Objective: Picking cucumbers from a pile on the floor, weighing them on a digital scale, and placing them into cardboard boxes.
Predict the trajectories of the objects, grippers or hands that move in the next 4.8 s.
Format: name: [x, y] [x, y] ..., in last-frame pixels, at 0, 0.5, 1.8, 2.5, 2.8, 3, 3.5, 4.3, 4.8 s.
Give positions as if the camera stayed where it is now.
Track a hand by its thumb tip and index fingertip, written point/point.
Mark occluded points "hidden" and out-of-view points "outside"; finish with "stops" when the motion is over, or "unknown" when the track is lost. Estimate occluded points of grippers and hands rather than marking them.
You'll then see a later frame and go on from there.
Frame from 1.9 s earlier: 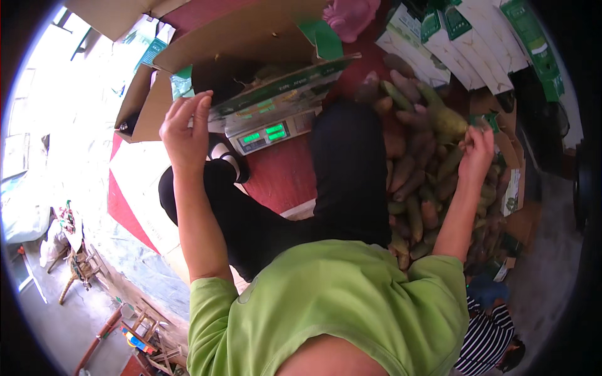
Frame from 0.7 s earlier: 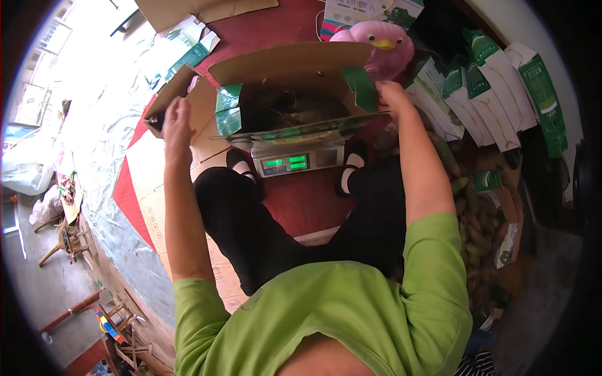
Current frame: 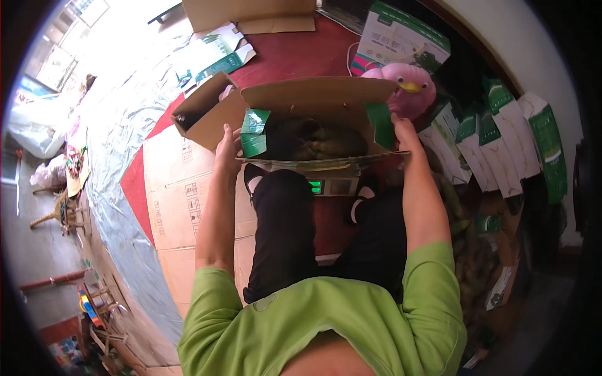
green and white cardboard box with green end flaps: [318, 130] [210, 170] [212, 275] hidden hidden hidden hidden hidden hidden
green and white cardboard box with rope handles: [547, 150] [547, 150] [547, 150] [547, 150] [547, 150] [549, 154] [547, 151] hidden [501, 59]
left hand: [227, 123]/[246, 128] [148, 206]/[165, 196] [136, 217]/[142, 206] [346, 146]/[351, 145] [328, 153]/[328, 151] [326, 157]/[325, 155] [325, 163]/[322, 162] [326, 158]/[327, 157] [292, 119]/[292, 105]
right hand: [392, 114]/[388, 119] [273, 112]/[285, 114] [294, 108]/[291, 102] [503, 173]/[503, 170] [535, 175]/[538, 176] [548, 171]/[553, 177] [553, 157]/[561, 172] unknown

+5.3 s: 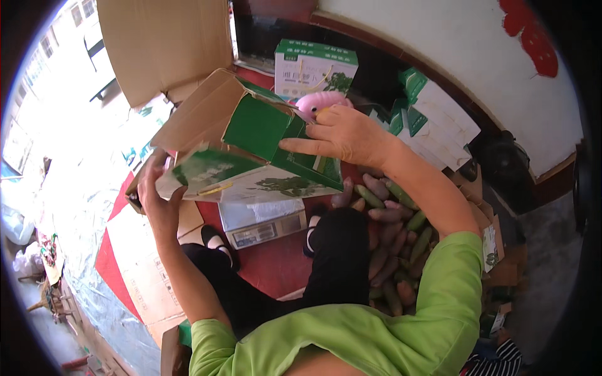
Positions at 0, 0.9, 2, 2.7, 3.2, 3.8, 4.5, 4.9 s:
green and white cardboard box with rope handles: [246, 146] [266, 185] [267, 176] [266, 179] [265, 178] [261, 175] [262, 182] [265, 178]
long green cucumber: hidden [437, 267] [437, 267] [437, 267] [437, 267] [437, 267] [437, 252] [434, 251]
left hand: [179, 190]/[157, 163] [257, 215]/[263, 206] [241, 211]/[247, 196] [232, 209]/[243, 195] [225, 206]/[232, 192] [221, 205]/[223, 194] [218, 214]/[225, 198] [222, 219]/[231, 200]
right hand: [320, 139]/[282, 143] [329, 179]/[328, 160] [337, 163]/[345, 146] [355, 173]/[358, 169] [354, 305]/[356, 304] [400, 285]/[401, 282] [424, 256]/[430, 244] [433, 255]/[436, 252]

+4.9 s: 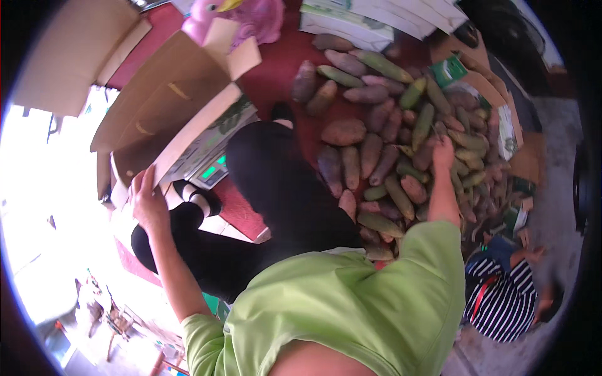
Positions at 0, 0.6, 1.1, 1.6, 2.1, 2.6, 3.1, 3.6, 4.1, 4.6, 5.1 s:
green and white cardboard box with rope handles: [179, 118] [168, 125] [165, 133] [172, 135] [177, 119] [174, 120] [180, 121] [171, 123] [162, 129] [156, 129] [166, 121]
long green cucumber: [439, 134] [441, 99] [142, 102] hidden hidden hidden hidden hidden [190, 122] [190, 122] hidden
tapered green cucumber: [446, 181] [446, 181] [446, 181] [446, 181] [446, 181] [446, 181] [439, 176] [433, 178] [414, 130] [154, 98] [163, 147]
left hand: [154, 188]/[151, 166] [156, 184]/[157, 165] [154, 184]/[156, 164] [152, 178]/[154, 160] [148, 179]/[150, 159] [149, 182]/[149, 160] [149, 184]/[150, 161] [158, 184]/[157, 163] [159, 186]/[160, 167] stops
right hand: [439, 140]/[442, 135] [473, 88]/[476, 81] [131, 76]/[131, 62] [155, 94]/[153, 86] [412, 139]/[414, 134] [435, 194]/[451, 182] [439, 189]/[447, 181] [431, 195]/[444, 185] [415, 151]/[429, 134] [207, 93]/[183, 64] [149, 136]/[135, 121]

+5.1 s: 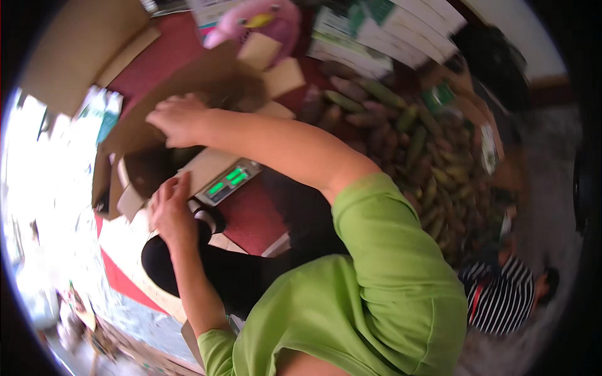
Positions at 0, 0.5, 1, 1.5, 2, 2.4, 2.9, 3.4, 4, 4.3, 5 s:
large dull green cucumber: [398, 212] [398, 212] [398, 212] [398, 212] [398, 220] [401, 203] [390, 88] [217, 115] stops
left hand: [180, 195]/[185, 174] [169, 189]/[174, 167] [161, 186]/[166, 166] [165, 189]/[169, 167] [170, 197]/[176, 171] [176, 191]/[179, 170] [177, 190]/[182, 171] [173, 191]/[178, 168] [166, 184]/[171, 162] [162, 186]/[168, 163] [173, 188]/[177, 167]
right hand: [171, 141]/[156, 122] [351, 132]/[352, 125] [382, 226]/[384, 224] [384, 206]/[386, 193] [380, 217]/[380, 206] [386, 202]/[393, 189] [424, 98]/[442, 81] [268, 71]/[278, 51] [380, 198]/[383, 194] [423, 224]/[432, 221] [418, 237]/[435, 236]

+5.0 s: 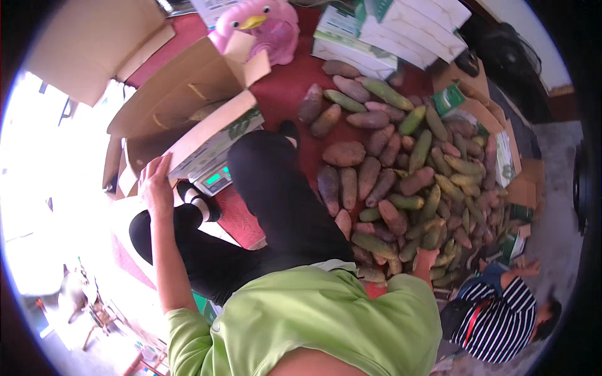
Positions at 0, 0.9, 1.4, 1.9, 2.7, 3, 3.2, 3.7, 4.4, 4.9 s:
green and white cardboard box with rope handles: [188, 120] [172, 123] [178, 120] [190, 120] [196, 116] [193, 115] [193, 115] [179, 116] [171, 127] [174, 124]
green cucumber: [431, 237] [193, 72] hidden hidden hidden hidden hidden hidden hidden hidden
yellow-green cucumber: [426, 225] [426, 225] [426, 225] [426, 225] [426, 225] [417, 205] [411, 212] [418, 205] [223, 60] [169, 131]
left hand: [163, 172]/[169, 154] [173, 175]/[175, 156] [171, 174]/[176, 154] [166, 167]/[170, 149] [164, 169]/[170, 151] [164, 174]/[169, 154] [166, 172]/[171, 154] [173, 171]/[176, 154] stops
right hand: [418, 249]/[437, 250] [250, 81]/[240, 45] [178, 122]/[171, 100] [366, 184]/[371, 178] [414, 209]/[430, 202] [408, 210]/[421, 202] [406, 213]/[416, 206] [418, 204]/[430, 197] [273, 55]/[282, 26] [301, 95]/[300, 84]

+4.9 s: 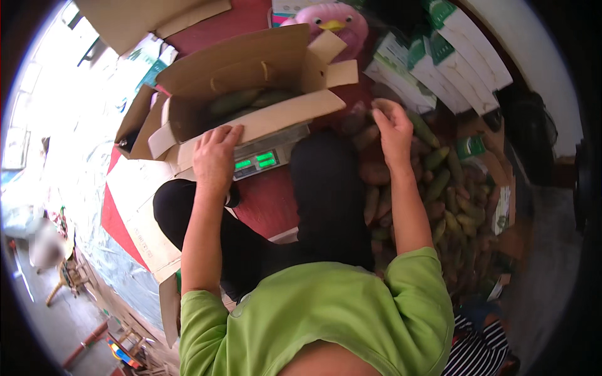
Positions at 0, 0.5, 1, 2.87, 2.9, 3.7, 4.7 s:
green and white cardboard box with rope handles: [243, 96] [262, 94] [260, 93] [245, 93] [245, 94] [260, 91] [255, 99]
short green cucumber with yellow tip: [412, 226] [412, 226] [414, 226] [427, 138] [429, 129] hidden hidden
left hand: [231, 143]/[239, 127] [216, 139]/[229, 122] [212, 139]/[225, 121] [230, 145]/[238, 127] [230, 145]/[238, 127] [220, 142]/[234, 122] [217, 136]/[227, 121]
right hand: [376, 113]/[377, 103] [416, 229]/[419, 227] [406, 234]/[409, 228] [428, 157]/[446, 141] [430, 146]/[449, 129] [395, 141]/[400, 132] [369, 260]/[373, 245]

